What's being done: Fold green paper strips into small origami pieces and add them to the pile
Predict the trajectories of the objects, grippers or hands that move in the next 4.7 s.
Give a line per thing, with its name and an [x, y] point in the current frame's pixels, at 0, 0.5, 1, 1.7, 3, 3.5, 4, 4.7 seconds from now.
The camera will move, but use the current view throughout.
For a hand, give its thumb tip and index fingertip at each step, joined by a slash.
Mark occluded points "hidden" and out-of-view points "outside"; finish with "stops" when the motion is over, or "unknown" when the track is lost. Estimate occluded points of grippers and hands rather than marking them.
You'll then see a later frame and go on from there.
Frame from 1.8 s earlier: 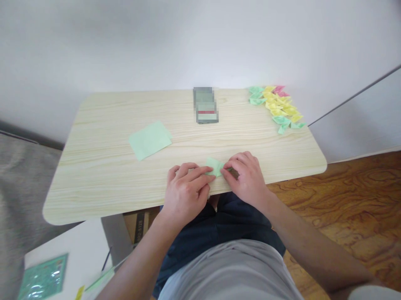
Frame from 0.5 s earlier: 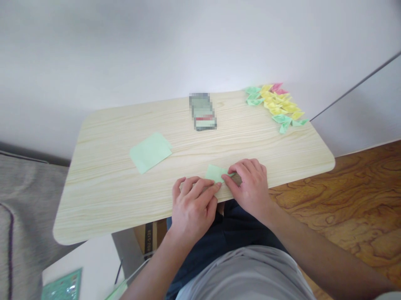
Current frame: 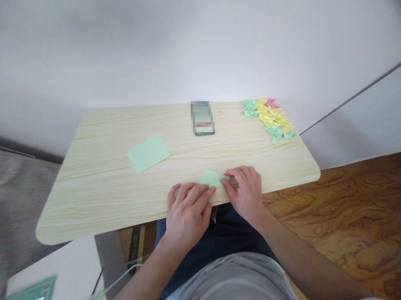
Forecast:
small folded green origami paper: [211, 178] [208, 180] [208, 184] [210, 188] [212, 183] stops
left hand: [207, 200]/[217, 191] [208, 202]/[218, 190] [209, 208]/[215, 196] [204, 201]/[213, 196] [208, 188]/[206, 191] [208, 188]/[206, 189] stops
right hand: [225, 180]/[226, 177] [221, 178]/[220, 177] [217, 182]/[217, 181] [218, 186]/[215, 179] [220, 189]/[217, 188] [218, 189]/[218, 188] [218, 189]/[213, 185] [215, 190]/[211, 184]

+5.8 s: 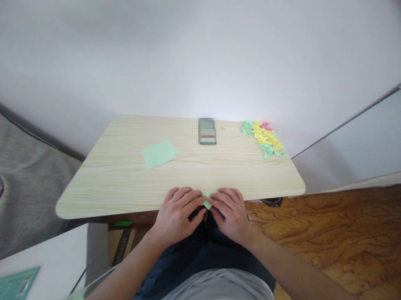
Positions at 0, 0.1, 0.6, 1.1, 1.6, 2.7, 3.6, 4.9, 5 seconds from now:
small folded green origami paper: [207, 201] [207, 204] [213, 155] [209, 153] [210, 166] [209, 179] [209, 181] [209, 197] [209, 197]
left hand: [201, 208]/[209, 200] [200, 210]/[209, 205] [211, 155]/[210, 157] [210, 154]/[207, 154] [204, 169]/[208, 169] [208, 185]/[210, 181] [205, 184]/[209, 182] [205, 203]/[209, 199] [205, 203]/[209, 199]
right hand: [214, 210]/[207, 201] [215, 209]/[207, 205] [214, 156]/[216, 159] [208, 157]/[211, 157] [210, 169]/[208, 162] [214, 183]/[211, 181] [215, 187]/[212, 182] [216, 203]/[214, 199] [216, 204]/[214, 199]

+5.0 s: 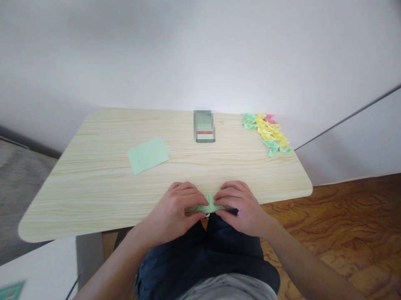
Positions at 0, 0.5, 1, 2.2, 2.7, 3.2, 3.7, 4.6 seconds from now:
small folded green origami paper: [209, 206] [211, 201] [211, 201] [212, 201] [210, 210] [213, 192] [214, 182] [213, 183]
left hand: [204, 213]/[209, 208] [204, 206]/[210, 206] [205, 202]/[207, 204] [197, 209]/[211, 210] [196, 220]/[211, 215] [207, 192]/[207, 190] [209, 179]/[210, 177] [205, 181]/[207, 181]
right hand: [218, 212]/[215, 207] [218, 210]/[215, 204] [217, 202]/[217, 202] [221, 202]/[217, 203] [222, 216]/[216, 212] [220, 192]/[219, 190] [218, 178]/[218, 176] [221, 180]/[221, 179]

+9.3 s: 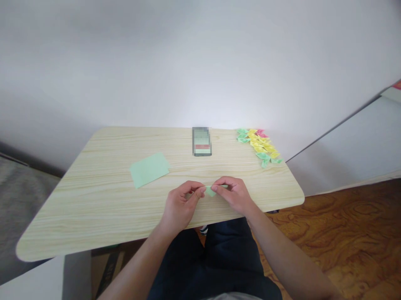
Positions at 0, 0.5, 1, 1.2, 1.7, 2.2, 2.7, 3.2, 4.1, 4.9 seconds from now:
small folded green origami paper: [210, 191] [208, 191] [206, 191] [206, 190] [206, 187] [204, 184] [204, 192] [203, 193] stops
left hand: [204, 189]/[205, 191] [202, 187]/[202, 191] [199, 187]/[198, 191] [199, 186]/[199, 187] [200, 185]/[199, 183] [200, 185]/[202, 181] [199, 187]/[203, 183] [200, 187]/[203, 184] [200, 186]/[200, 184] [201, 187]/[201, 187]
right hand: [213, 188]/[213, 189] [214, 189]/[212, 192] [214, 189]/[211, 193] [214, 189]/[211, 192] [216, 186]/[215, 183] [211, 192]/[210, 192] [208, 195]/[205, 194] [207, 194]/[205, 197] [208, 192]/[206, 195] [206, 198]/[204, 195]

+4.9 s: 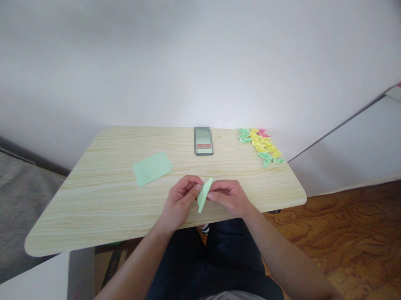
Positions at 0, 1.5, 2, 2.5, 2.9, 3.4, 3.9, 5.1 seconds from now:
small folded green origami paper: [204, 194] [216, 200] [214, 198] [210, 193] [208, 189] [208, 185] [206, 185] [208, 194]
left hand: [202, 186]/[202, 186] [211, 201]/[213, 192] [207, 192]/[211, 187] [206, 188]/[205, 183] [208, 189]/[206, 187] [210, 190]/[204, 181] [208, 191]/[202, 178] [207, 191]/[204, 193]
right hand: [208, 196]/[205, 194] [208, 197]/[215, 178] [213, 194]/[213, 189] [212, 192]/[214, 189] [216, 190]/[213, 188] [212, 187]/[214, 194] [211, 191]/[212, 199] [214, 192]/[213, 192]

